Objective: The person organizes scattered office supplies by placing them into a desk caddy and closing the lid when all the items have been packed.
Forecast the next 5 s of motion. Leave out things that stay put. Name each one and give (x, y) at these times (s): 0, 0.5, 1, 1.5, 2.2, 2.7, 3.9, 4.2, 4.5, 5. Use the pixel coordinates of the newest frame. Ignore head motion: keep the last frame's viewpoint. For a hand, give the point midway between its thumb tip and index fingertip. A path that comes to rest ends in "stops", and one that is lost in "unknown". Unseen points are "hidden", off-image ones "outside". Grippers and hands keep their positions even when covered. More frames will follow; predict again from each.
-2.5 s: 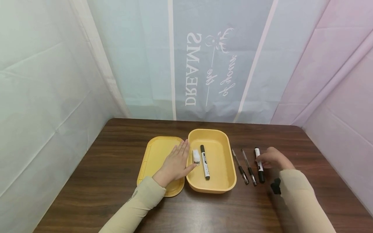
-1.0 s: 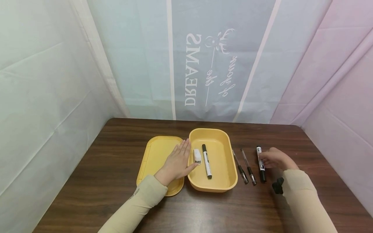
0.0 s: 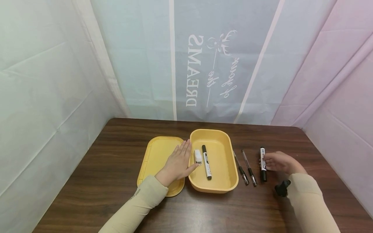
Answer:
white marker with black cap: (263, 164) (257, 157) (253, 154) (247, 153) (240, 154) (232, 153) (218, 158) (218, 159) (215, 160) (213, 160)
right hand: (266, 161) (261, 154) (256, 150) (248, 149) (243, 149) (234, 148) (219, 156) (219, 158) (217, 158) (215, 155)

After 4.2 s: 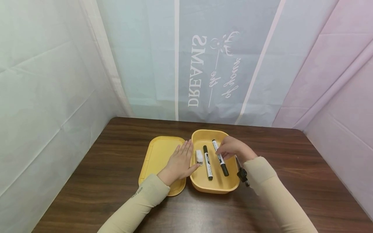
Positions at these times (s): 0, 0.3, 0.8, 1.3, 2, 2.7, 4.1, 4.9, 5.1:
right hand: (221, 156) (219, 157) (216, 154) (218, 157) (216, 159) (217, 159) (215, 151) (225, 145) (227, 145)

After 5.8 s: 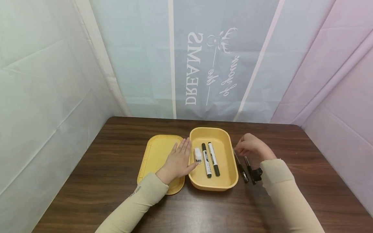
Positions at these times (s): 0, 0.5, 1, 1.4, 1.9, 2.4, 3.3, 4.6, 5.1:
clear pen with black grip: (248, 166) (248, 166) (248, 166) (248, 167) (248, 167) (248, 167) (249, 167) (247, 158) (244, 157)
right hand: (241, 152) (253, 155) (252, 161) (252, 161) (252, 161) (252, 162) (252, 161) (248, 151) (245, 149)

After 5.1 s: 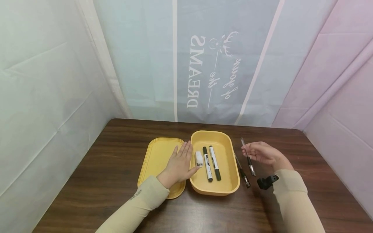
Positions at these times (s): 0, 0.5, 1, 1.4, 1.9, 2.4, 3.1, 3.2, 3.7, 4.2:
clear pen with black grip: (248, 157) (245, 155) (242, 154) (238, 155) (232, 155) (226, 156) (223, 162) (222, 162) (220, 165) (221, 165)
right hand: (249, 149) (245, 148) (243, 148) (238, 148) (233, 150) (230, 146) (224, 150) (223, 151) (221, 154) (224, 152)

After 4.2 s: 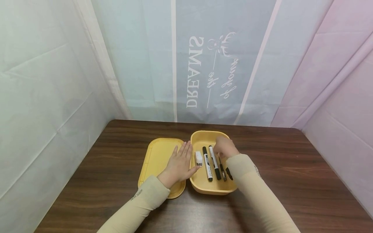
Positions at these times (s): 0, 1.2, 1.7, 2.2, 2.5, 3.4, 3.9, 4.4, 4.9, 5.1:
right hand: (223, 151) (245, 147) (251, 152) unknown

